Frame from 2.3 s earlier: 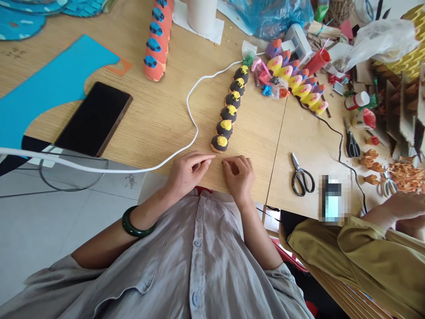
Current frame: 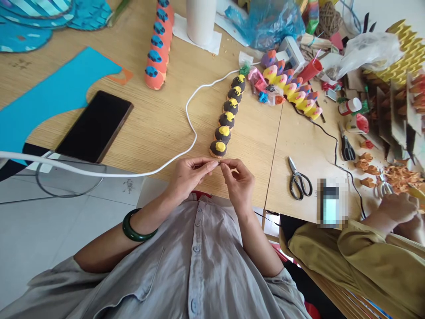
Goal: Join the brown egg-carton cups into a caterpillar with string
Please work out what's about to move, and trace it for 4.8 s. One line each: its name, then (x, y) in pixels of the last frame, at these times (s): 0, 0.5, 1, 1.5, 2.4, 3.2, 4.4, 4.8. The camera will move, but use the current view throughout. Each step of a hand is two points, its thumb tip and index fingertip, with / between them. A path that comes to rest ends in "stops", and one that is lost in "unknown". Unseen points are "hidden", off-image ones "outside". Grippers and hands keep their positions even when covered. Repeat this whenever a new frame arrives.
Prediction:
small dark clay piece: (219, 163) (225, 154) (237, 110) (233, 119) (230, 119) (236, 116) (232, 115) (230, 115)
left hand: (219, 161)/(218, 164) (211, 155)/(214, 165) (204, 161)/(207, 166) (203, 161)/(206, 168) (203, 161)/(204, 168) (217, 127)/(217, 116) (228, 119)/(229, 113) (227, 121)/(229, 113)
right hand: (222, 164)/(219, 165) (227, 152)/(226, 155) (238, 109)/(236, 113) (235, 119)/(233, 122) (233, 120)/(233, 120) (240, 115)/(237, 115) (234, 115)/(231, 117) (230, 116)/(231, 117)

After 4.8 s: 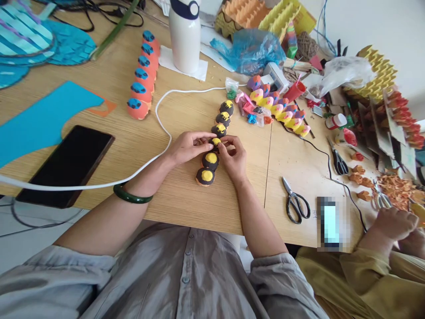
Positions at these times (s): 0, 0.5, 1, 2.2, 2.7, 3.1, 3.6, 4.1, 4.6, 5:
small dark clay piece: (218, 140) (219, 140) (219, 140) hidden (202, 141) (208, 149) (217, 144) stops
right hand: (217, 142)/(219, 142) (215, 141)/(219, 142) (222, 138)/(219, 142) (237, 134)/(228, 139) (217, 148)/(216, 137) (212, 149)/(210, 147) (217, 148)/(215, 145) stops

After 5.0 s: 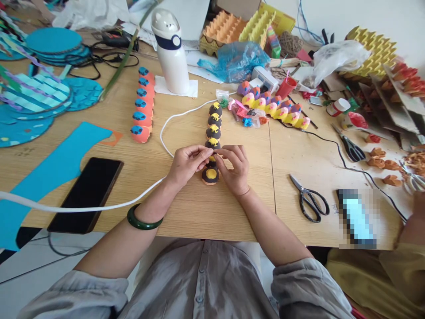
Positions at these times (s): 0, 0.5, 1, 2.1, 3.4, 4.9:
small dark clay piece: (214, 152) (215, 153) (214, 153) (225, 149) (222, 189) (212, 210)
left hand: (215, 149)/(211, 157) (215, 149)/(211, 159) (214, 150)/(211, 156) (199, 145)/(205, 140) (218, 192)/(221, 185) (209, 207)/(210, 206)
right hand: (215, 155)/(213, 152) (215, 155)/(213, 154) (215, 155)/(213, 156) (226, 144)/(223, 154) (223, 190)/(219, 199) (219, 211)/(212, 218)

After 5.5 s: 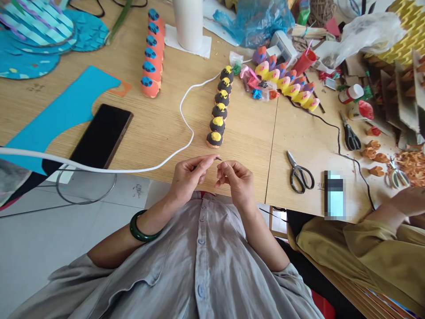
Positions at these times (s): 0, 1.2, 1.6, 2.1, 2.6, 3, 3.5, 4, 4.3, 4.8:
left hand: (213, 157)/(218, 157) (215, 163)/(220, 163) (217, 164)/(220, 161) (216, 164)/(219, 160) (216, 165)/(218, 165) (217, 164)/(219, 157) (219, 165)/(216, 169) (218, 164)/(217, 165) (219, 166)/(221, 161) (216, 163)/(218, 163)

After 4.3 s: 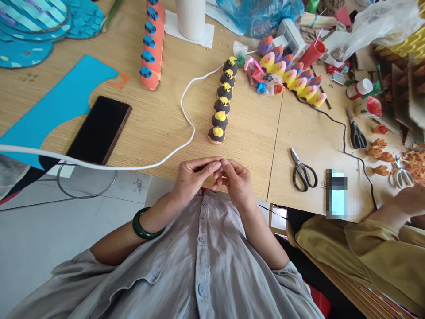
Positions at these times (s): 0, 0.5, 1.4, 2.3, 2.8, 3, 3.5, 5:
left hand: (221, 163)/(223, 158) (218, 160)/(220, 160) (220, 163)/(217, 164) (217, 162)/(219, 160) (218, 163)/(220, 161) (217, 162)/(219, 161) (216, 162)/(218, 162) (214, 159)/(217, 159)

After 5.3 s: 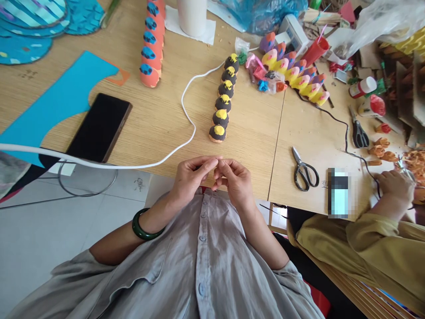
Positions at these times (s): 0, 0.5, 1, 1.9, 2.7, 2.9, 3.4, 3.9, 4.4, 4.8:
right hand: (218, 160)/(216, 168) (219, 160)/(216, 167) (219, 160)/(215, 170) (221, 158)/(215, 168) (220, 158)/(216, 166) (219, 159)/(217, 168) (222, 158)/(219, 166) (227, 155)/(219, 160) (221, 159)/(220, 162) (219, 163)/(219, 163)

